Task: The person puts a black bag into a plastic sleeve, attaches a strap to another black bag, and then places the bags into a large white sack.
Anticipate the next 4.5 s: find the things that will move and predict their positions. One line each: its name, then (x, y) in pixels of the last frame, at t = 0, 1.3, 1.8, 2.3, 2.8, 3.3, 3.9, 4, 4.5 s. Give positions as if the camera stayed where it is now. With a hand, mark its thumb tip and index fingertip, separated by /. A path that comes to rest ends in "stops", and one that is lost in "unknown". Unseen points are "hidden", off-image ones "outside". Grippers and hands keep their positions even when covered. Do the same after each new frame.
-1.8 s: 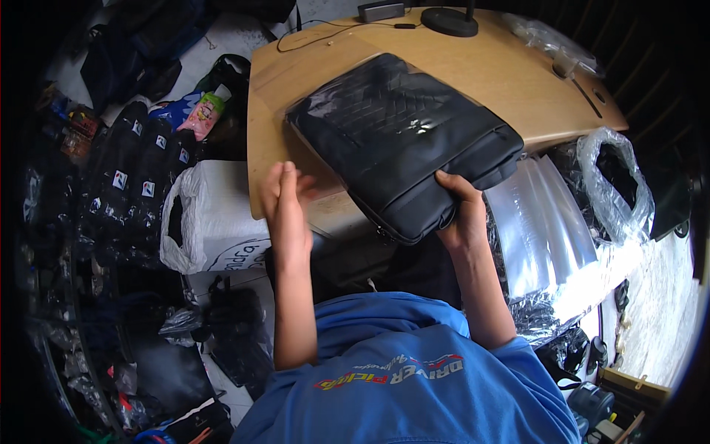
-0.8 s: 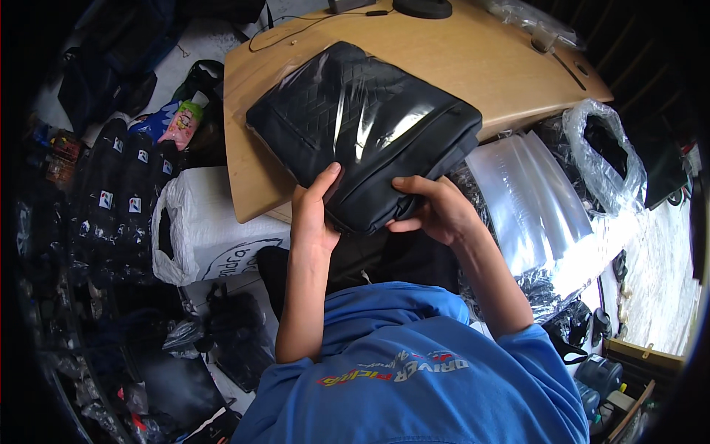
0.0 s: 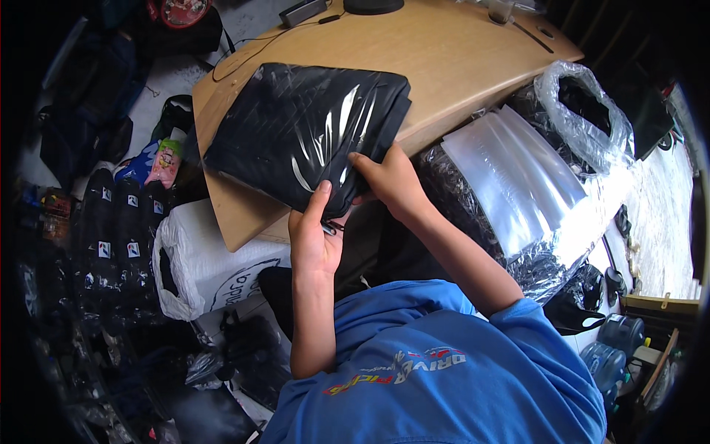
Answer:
black laptop bag: (311, 133) (284, 129) (290, 138) (300, 133) (290, 128) (279, 123) (268, 116) (266, 113) (274, 129)
clear plastic sleeve: (302, 124) (276, 124) (278, 129) (292, 127) (288, 125) (279, 123) (272, 122) (272, 121) (279, 136)
left hand: (324, 179)/(328, 167) (264, 198)/(277, 182) (277, 229)/(256, 204) (292, 225)/(271, 201) (267, 212)/(259, 206) (261, 199)/(252, 195) (260, 198)/(252, 198) (264, 199)/(256, 198) (283, 226)/(276, 224)
right hand: (353, 150)/(359, 148) (339, 170)/(344, 171) (376, 180)/(355, 129) (408, 149)/(396, 110) (392, 133)/(390, 120) (299, 198)/(275, 181) (269, 172)/(268, 166) (272, 167)/(270, 160) (349, 153)/(329, 139)

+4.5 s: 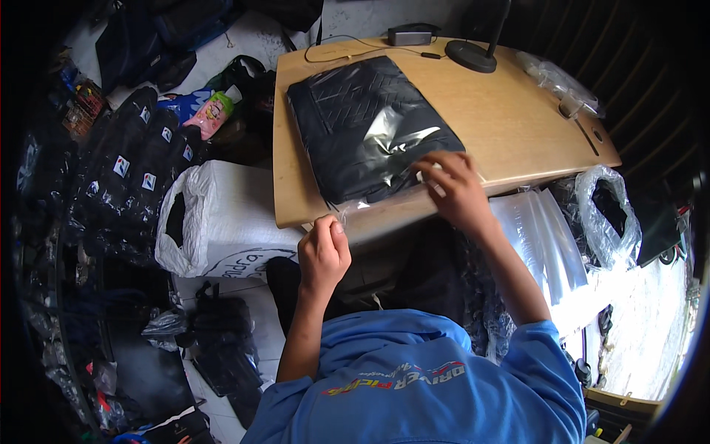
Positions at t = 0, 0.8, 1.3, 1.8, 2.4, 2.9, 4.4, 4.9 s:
black laptop bag: (372, 131) (371, 130) (369, 125) (367, 120) (361, 115) (359, 112) (374, 129) (376, 131)
clear plastic sleeve: (375, 139) (375, 139) (372, 130) (370, 126) (365, 126) (364, 126) (389, 143) (383, 160)
left hand: (342, 221)/(336, 216) (350, 223)/(331, 197) (380, 185)/(380, 162) (390, 173)/(393, 164) (401, 187)/(405, 176) (382, 208)/(391, 192) (409, 77)/(398, 60) (408, 69)/(398, 55)
right hand: (427, 181)/(419, 163) (394, 195)/(389, 179) (389, 194)/(378, 166) (386, 179)/(375, 148) (372, 162)/(364, 126) (372, 176)/(357, 142) (456, 233)/(453, 220) (488, 189)/(490, 178)

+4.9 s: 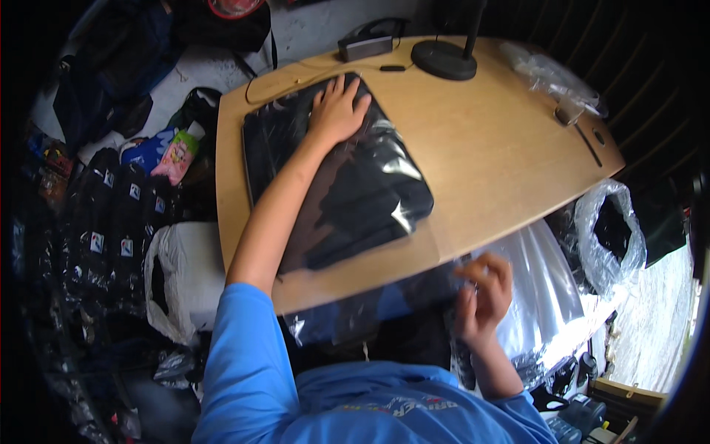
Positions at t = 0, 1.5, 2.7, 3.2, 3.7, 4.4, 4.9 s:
black laptop bag: (338, 178) (297, 191) (295, 218) (146, 403) (166, 404) (226, 410) (252, 413)
clear plastic sleeve: (349, 211) (318, 222) (321, 244) (183, 399) (188, 395) (236, 400) (258, 404)
left hand: (367, 96)/(354, 77) (295, 210)/(281, 185) (286, 246)/(281, 208) (180, 374)/(161, 332) outside (235, 431)/(233, 430) (260, 405)/(257, 411)
right hand: (459, 280)/(463, 263) (308, 116)/(313, 93) (441, 175)/(425, 168) (325, 200)/(309, 205) (299, 228)/(287, 224) (337, 207)/(328, 193) (383, 175)/(373, 167)

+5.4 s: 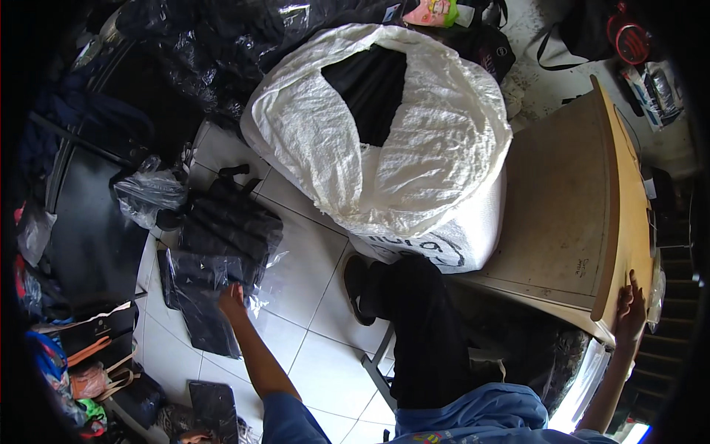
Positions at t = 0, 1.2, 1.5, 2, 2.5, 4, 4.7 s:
black laptop bag: (211, 300) (237, 338) stops
clear plastic sleeve: (220, 294) (244, 336) stops
large white woven sack: (383, 144) (410, 155) (424, 156) (434, 161) (446, 162) (464, 154) (460, 168)
black laptop bag: hidden hidden hidden hidden hidden (451, 69) (422, 20)
left hand: (241, 274)/(241, 275) (457, 126)/(450, 122) (465, 136)/(441, 125) (469, 126)/(447, 109) (471, 122)/(444, 102) (481, 43)/(469, 42) outside
right hand: (644, 293)/(636, 276) (542, 163)/(521, 156) (554, 148)/(548, 135) (544, 143)/(539, 129) (547, 131)/(542, 116) (517, 80)/(506, 54) (509, 86)/(493, 75)

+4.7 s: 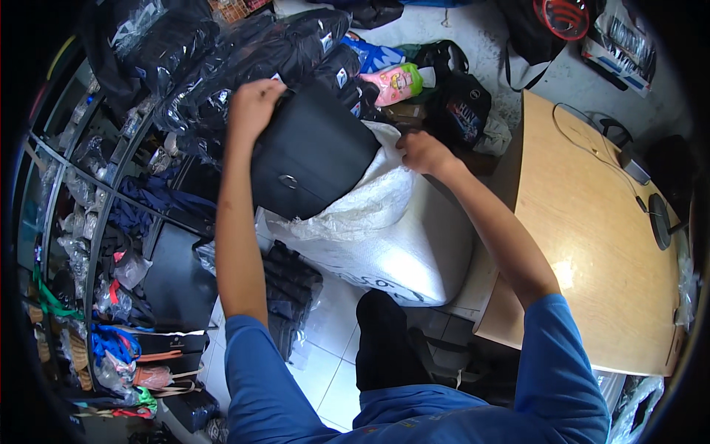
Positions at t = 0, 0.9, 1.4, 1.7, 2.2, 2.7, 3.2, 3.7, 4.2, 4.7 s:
large white woven sack: (372, 228) (364, 231) (364, 231) (364, 231) (368, 229) (373, 227) (376, 228) (377, 237) (412, 327) (412, 327)
black laptop bag: (311, 153) (563, 248) (563, 247) (559, 242) (559, 242) (559, 242) (559, 242) (559, 242) (559, 242) hidden
black laptop bag: hidden hidden hidden hidden hidden (352, 181) (338, 169) (289, 125) (553, 185) (567, 232)
left hand: (278, 80)/(278, 78) (556, 372)/(564, 365) (504, 298)/(514, 292) (327, 193)/(326, 184) (355, 202)/(349, 198) (373, 198)/(359, 191) (319, 182)/(313, 179) (244, 77)/(232, 61) (573, 347)/(579, 350) (516, 317)/(525, 308)
right hand: (407, 154)/(399, 148) (636, 229)/(624, 214) (600, 254)/(621, 229) (483, 198)/(474, 159) (415, 199)/(410, 197) (408, 180)/(405, 179) (395, 164)/(395, 165) (387, 155)/(379, 144) (662, 185)/(643, 142) (623, 261)/(635, 241)

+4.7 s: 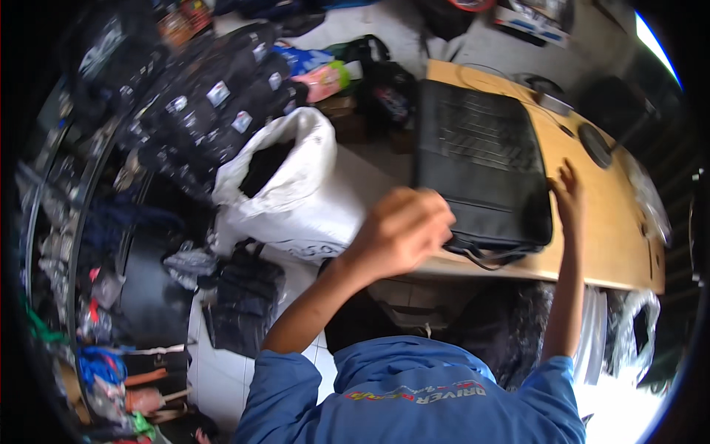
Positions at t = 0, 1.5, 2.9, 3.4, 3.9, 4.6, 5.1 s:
large white woven sack: (294, 189) (310, 208) (289, 199) stops
black laptop bag: hidden (250, 171) (484, 160) (482, 157) (485, 156) (485, 162) (485, 162)
black laptop bag: hidden hidden hidden hidden hidden (261, 165) (339, 110)
left hand: (430, 225)/(433, 212) (205, 145)/(197, 149) (452, 201)/(449, 186) (431, 139)/(411, 117) (345, 128)/(337, 118) (226, 163)/(225, 164) (228, 22)/(217, 3)
right hand: (547, 173)/(555, 155) (321, 164)/(313, 163) (560, 182)/(568, 174) (536, 170)/(532, 172) (559, 177)/(545, 176) (560, 181)/(541, 178) (534, 49)/(478, 55)

